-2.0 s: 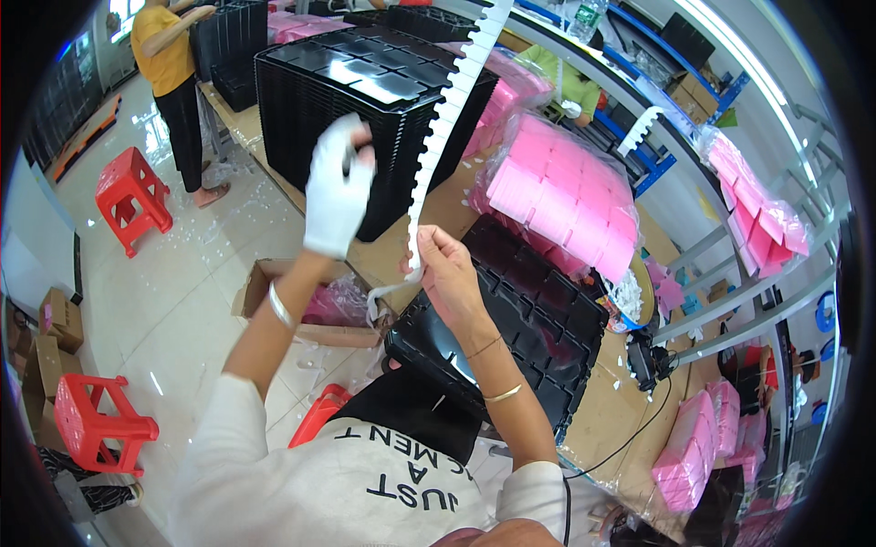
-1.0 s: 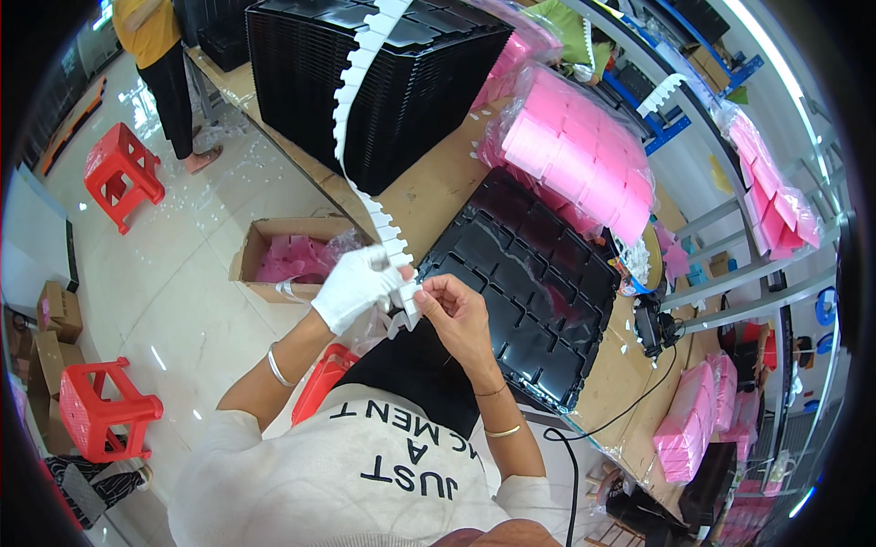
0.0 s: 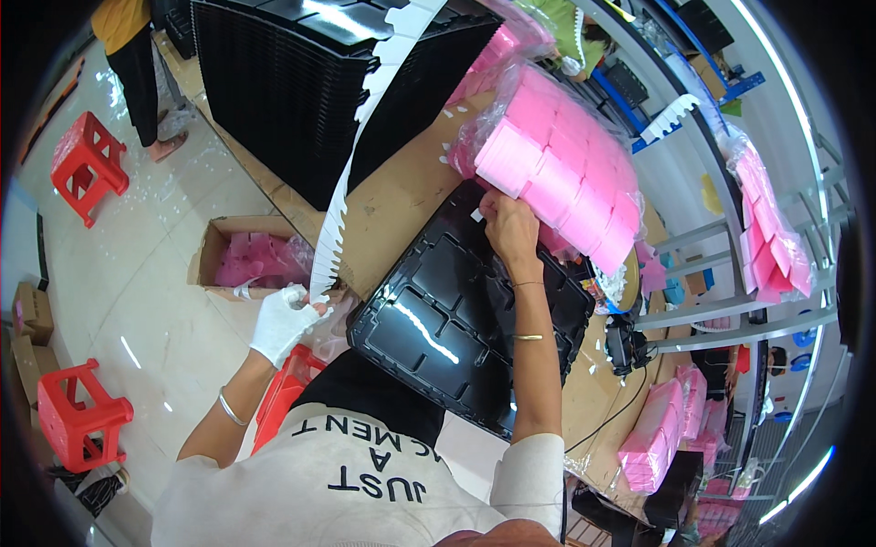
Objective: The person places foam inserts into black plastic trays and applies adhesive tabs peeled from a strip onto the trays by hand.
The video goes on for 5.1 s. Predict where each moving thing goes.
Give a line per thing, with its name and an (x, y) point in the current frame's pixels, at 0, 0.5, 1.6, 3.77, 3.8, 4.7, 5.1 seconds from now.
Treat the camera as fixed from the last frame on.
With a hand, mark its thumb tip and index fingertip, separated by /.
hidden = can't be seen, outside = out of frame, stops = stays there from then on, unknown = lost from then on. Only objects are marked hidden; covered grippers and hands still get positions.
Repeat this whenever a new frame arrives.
white strip of adhesive tabs: (350, 161) (301, 185) (391, 169) (359, 159) (359, 161) (343, 177) (412, 194)
small white adhesive tab: (476, 215) (475, 215) (440, 288) (479, 208) stops
left hand: (322, 306)/(310, 310) (343, 313)/(340, 297) (362, 326)/(355, 327) (354, 322)/(358, 316) (356, 321)/(359, 315) (367, 321)/(367, 305) (376, 333)/(368, 328)
right hand: (489, 210)/(487, 207) (484, 212)/(486, 209) (453, 288)/(451, 287) (489, 204)/(490, 202) stops

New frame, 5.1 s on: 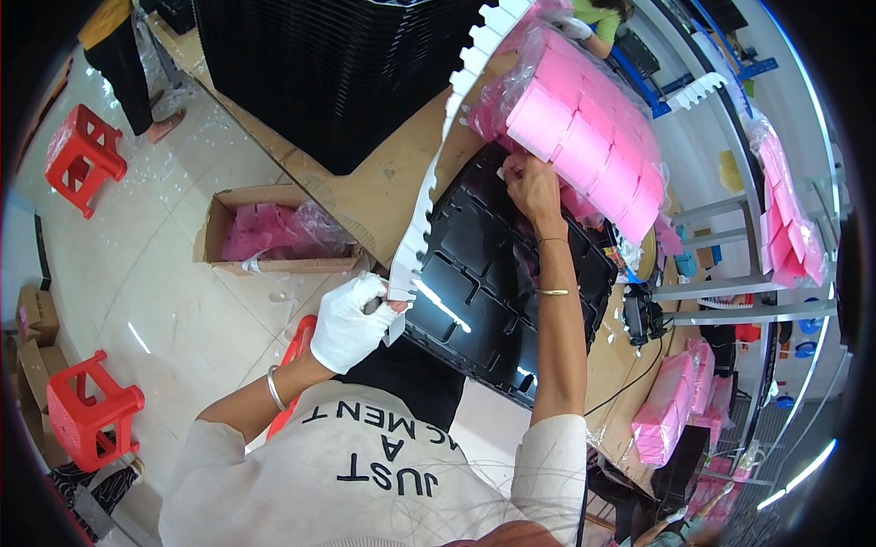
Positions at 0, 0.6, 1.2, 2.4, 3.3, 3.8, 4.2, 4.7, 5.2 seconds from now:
white strip of adhesive tabs: (438, 157) (361, 141) (393, 168) (465, 186) (410, 171) (408, 169) (377, 178) (396, 205) (447, 225)
small white adhesive tab: (501, 174) (450, 279) hidden hidden hidden hidden hidden hidden hidden
small white adhesive tab: hidden hidden (406, 321) (422, 304) (436, 306) (423, 301) (421, 301) hidden hidden
left hand: (401, 304)/(392, 299) (386, 286)/(383, 287) (399, 330)/(402, 324) (359, 306)/(350, 309) (393, 298)/(391, 297) (400, 291)/(389, 302) (399, 298)/(395, 294) (427, 350)/(424, 343) (452, 373)/(452, 364)
right hand: (511, 172)/(509, 169) (464, 270)/(459, 268) (411, 333)/(416, 328) (437, 294)/(443, 294) (448, 303)/(452, 302) (433, 295)/(442, 289) (434, 295)/(437, 289) (440, 367)/(440, 353) (463, 382)/(466, 376)

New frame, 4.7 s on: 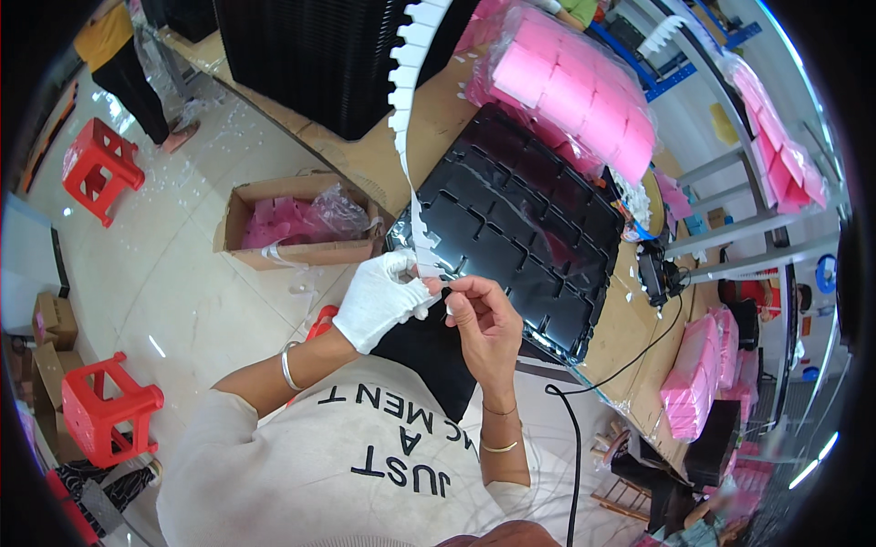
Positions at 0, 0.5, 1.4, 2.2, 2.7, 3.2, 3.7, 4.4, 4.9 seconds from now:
white strip of adhesive tabs: (401, 144) (616, 235) (633, 207) (616, 236) (612, 251) (556, 116) (385, 22) hidden hidden
small white adhesive tab: hidden (470, 297) (560, 335) (560, 334) hidden hidden hidden hidden hidden
small white adhesive tab: hidden hidden hidden hidden hidden (499, 290) (607, 227) hidden hidden
left hand: (439, 280)/(436, 277) (465, 298)/(466, 294) (423, 302)/(427, 293) (442, 289)/(434, 286) (470, 305)/(461, 303) (459, 257)/(457, 248) (343, 169)/(340, 171) (350, 158)/(335, 138) (357, 161)/(362, 140)
right hand: (453, 295)/(453, 284) (478, 312)/(480, 307) (568, 331)/(571, 329) (569, 333)/(572, 332) (495, 318)/(502, 299) (509, 289)/(513, 285) (617, 228)/(618, 225) (578, 203)/(578, 203) (583, 192)/(583, 191)

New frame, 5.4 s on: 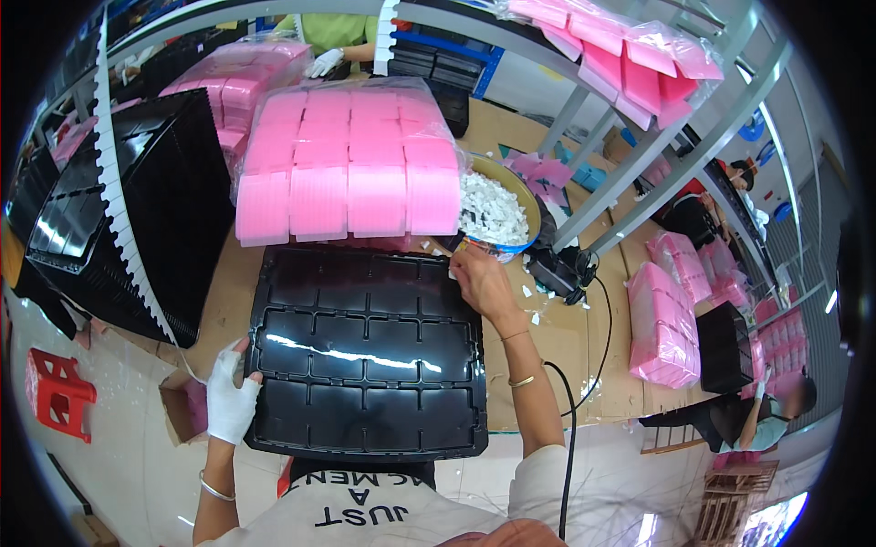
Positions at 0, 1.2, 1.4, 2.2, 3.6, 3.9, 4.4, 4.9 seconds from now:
pink foam insert sheet: (349, 157) (349, 157) (349, 157) (352, 155) (351, 140) (346, 129) (365, 322) (364, 353)
small white adhesive tab: (452, 272) (453, 280) (450, 298) hidden hidden hidden hidden hidden
left hand: (254, 378)/(245, 343) (262, 376)/(250, 338) (259, 378)/(249, 341) (252, 234)/(249, 223) (290, 202)/(280, 146) (263, 166)/(265, 147) (268, 379)/(264, 379) (272, 398)/(273, 398)
right hand: (458, 267)/(460, 266) (462, 272)/(460, 268) (463, 287)/(459, 283) (471, 218)/(473, 215) (471, 120)/(467, 119) (478, 113)/(473, 114) (474, 399)/(479, 394) (465, 402)/(468, 400)

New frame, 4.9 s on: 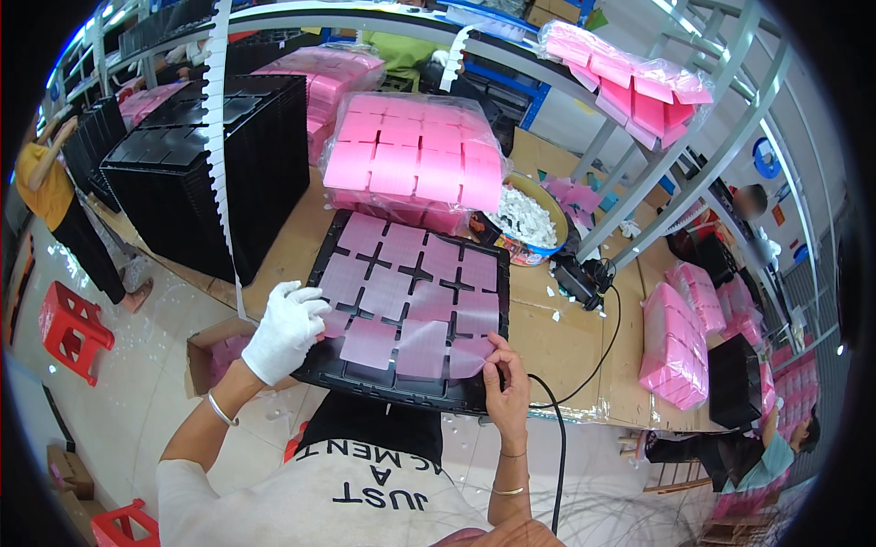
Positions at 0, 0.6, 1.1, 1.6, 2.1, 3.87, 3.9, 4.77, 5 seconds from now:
black plastic tray: (408, 312) (408, 312) (408, 312) (407, 312) (409, 307) (82, 145) (98, 139) (208, 113) (201, 111)
pink foam insert sheet: (411, 294) (409, 302) (409, 313) (406, 317) (407, 309) hidden hidden hidden hidden
left hand: (317, 333)/(318, 332) (318, 360)/(320, 347) (366, 271)/(354, 237) (359, 231)/(339, 207) (326, 310)/(290, 259) (92, 226)/(94, 230) (102, 211)/(105, 220) (185, 154)/(181, 145) (189, 149)/(187, 142)
right hand: (487, 362)/(490, 363) (499, 372)/(507, 353) (460, 286)/(483, 263) (493, 262)/(512, 251) (473, 362)/(517, 330) (352, 352)/(342, 326) (344, 364)/(335, 337) (363, 396)/(327, 369) (365, 395)/(325, 366)

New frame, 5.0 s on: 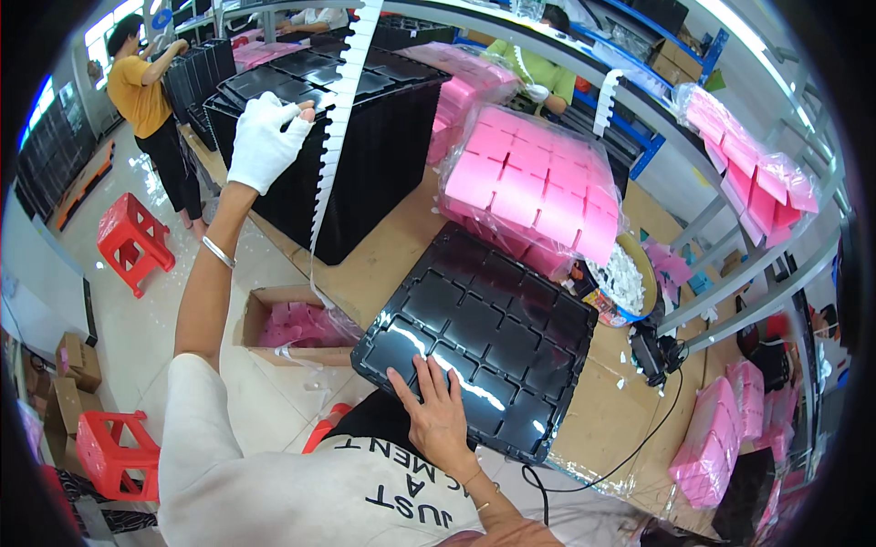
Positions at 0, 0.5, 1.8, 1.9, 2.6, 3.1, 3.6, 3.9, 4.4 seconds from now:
white strip of adhesive tabs: (333, 144) (333, 144) (333, 144) (333, 144) (370, 201) (368, 176) (417, 187) (413, 195) (440, 200)
black plastic tray: (331, 79) (325, 86) (313, 94) stops
small white adhesive tab: hidden hidden hidden hidden hidden (432, 291) (482, 249) (482, 254) (521, 299)
left hand: (309, 114)/(308, 107) (319, 122)/(314, 114) (292, 208)/(299, 205) (300, 233)/(304, 233) (390, 315)/(392, 321) (379, 295)/(379, 303) (392, 347)/(390, 340) (391, 355)/(385, 348) (409, 372)/(403, 367)
right hand: (420, 408)/(392, 371) (423, 385)/(406, 341) (397, 353)/(405, 318) (391, 345)/(395, 314) (396, 329)/(400, 328) (445, 288)/(448, 287) (492, 244)/(491, 241) (490, 251)/(491, 246) (530, 301)/(532, 300)

